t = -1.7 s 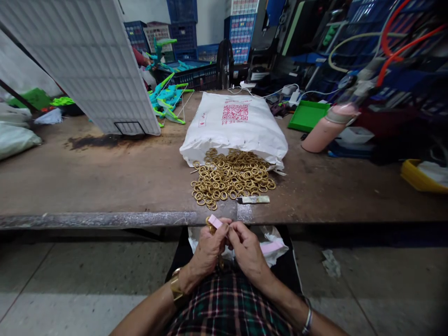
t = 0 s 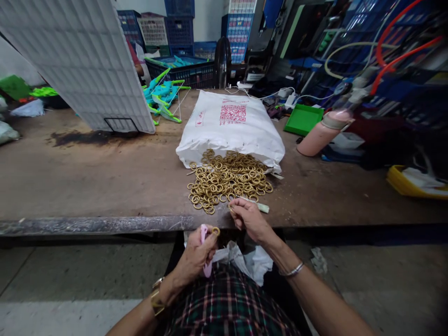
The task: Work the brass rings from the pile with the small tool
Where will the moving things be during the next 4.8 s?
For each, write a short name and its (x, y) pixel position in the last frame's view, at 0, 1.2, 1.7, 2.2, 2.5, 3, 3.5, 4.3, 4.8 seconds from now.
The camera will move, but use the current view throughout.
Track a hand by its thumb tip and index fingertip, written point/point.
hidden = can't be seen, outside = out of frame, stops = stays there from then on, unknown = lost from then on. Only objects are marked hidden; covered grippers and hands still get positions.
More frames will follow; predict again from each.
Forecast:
pink strap: (206, 257) (204, 235) (205, 236) (210, 268) (211, 273) (212, 270) (214, 263) (215, 263) (217, 284)
chain of brass rings: (214, 233) (214, 233) (215, 236) (207, 242) (207, 242) (207, 234) (211, 231) (214, 241) (209, 240)
brass ring: (230, 208) (219, 230) (218, 233) (213, 231) (211, 232) (211, 229) (213, 225) (217, 232) (210, 234)
left hand: (217, 230)/(216, 236) (217, 232)/(216, 233) (220, 233)/(215, 239) (210, 227)/(207, 234) (211, 228)/(204, 235) (209, 225)/(206, 232) (210, 223)/(209, 239) (216, 227)/(212, 242) (211, 229)/(203, 241)
right hand: (231, 208)/(230, 206) (221, 228)/(221, 236) (218, 229)/(220, 238) (217, 229)/(215, 237) (217, 234)/(211, 238) (217, 229)/(212, 233) (214, 224)/(212, 227) (221, 228)/(219, 235) (213, 239)/(209, 242)

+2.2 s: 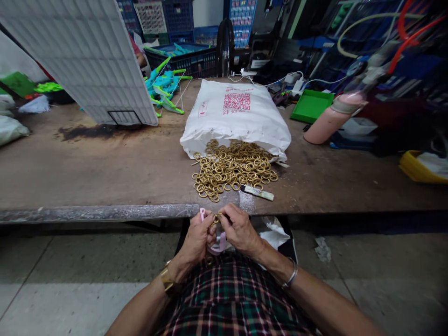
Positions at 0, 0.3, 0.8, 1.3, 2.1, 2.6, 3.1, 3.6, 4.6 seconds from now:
pink strap: (216, 250) (217, 254) (218, 252) (219, 246) (221, 245) (223, 263) (227, 263) (221, 254) (219, 244)
chain of brass rings: (213, 227) (213, 226) (213, 219) (217, 217) (219, 225) (214, 225) (214, 221) (215, 218) (205, 203)
left hand: (216, 212)/(212, 219) (216, 213)/(210, 220) (215, 210)/(211, 218) (215, 209)/(214, 224) (222, 212)/(217, 227) (216, 214)/(208, 225) (218, 217)/(207, 229) (214, 209)/(211, 218) (208, 201)/(209, 204)
right hand: (222, 215)/(220, 222) (222, 219)/(216, 223) (222, 214)/(217, 218) (219, 210)/(217, 213) (226, 214)/(224, 220) (218, 223)/(214, 227) (214, 231)/(210, 230) (225, 208)/(220, 212) (223, 189)/(218, 189)

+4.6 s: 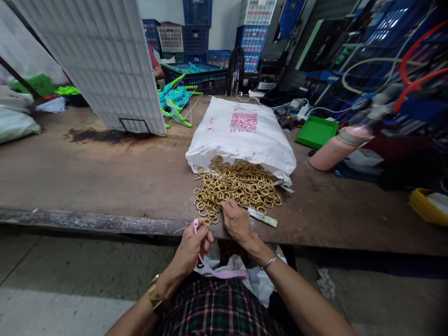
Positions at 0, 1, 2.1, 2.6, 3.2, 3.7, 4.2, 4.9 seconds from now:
pink strap: (217, 273) (220, 272) hidden (210, 295) (221, 286) (223, 283) (221, 283) (214, 287)
chain of brass rings: (206, 224) (212, 223) (215, 235) (209, 242) (216, 241) (229, 231) (221, 236) (220, 237)
brass ring: hidden (220, 218) (218, 231) (220, 229) (222, 226) hidden hidden hidden
right hand: (225, 208)/(220, 208) (220, 218)/(220, 222) (221, 228)/(220, 234) (213, 249)/(208, 250) (224, 220)/(223, 224) (228, 220)/(229, 227) (221, 225)/(219, 232) (223, 227)/(221, 235)

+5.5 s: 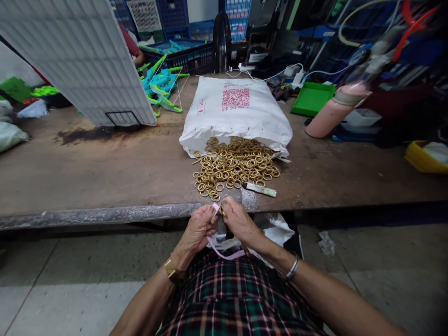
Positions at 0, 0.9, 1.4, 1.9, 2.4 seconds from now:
chain of brass rings: (223, 214) (214, 210) (216, 216) (215, 222) (213, 220)
left hand: (215, 207)/(214, 215) (210, 205)/(213, 212) (214, 211)/(212, 221) (213, 218)/(213, 229) (209, 214)/(210, 225)
right hand: (223, 203)/(223, 213) (216, 202)/(212, 206) (220, 208)/(216, 214) (216, 213)/(214, 218) (210, 206)/(214, 216)

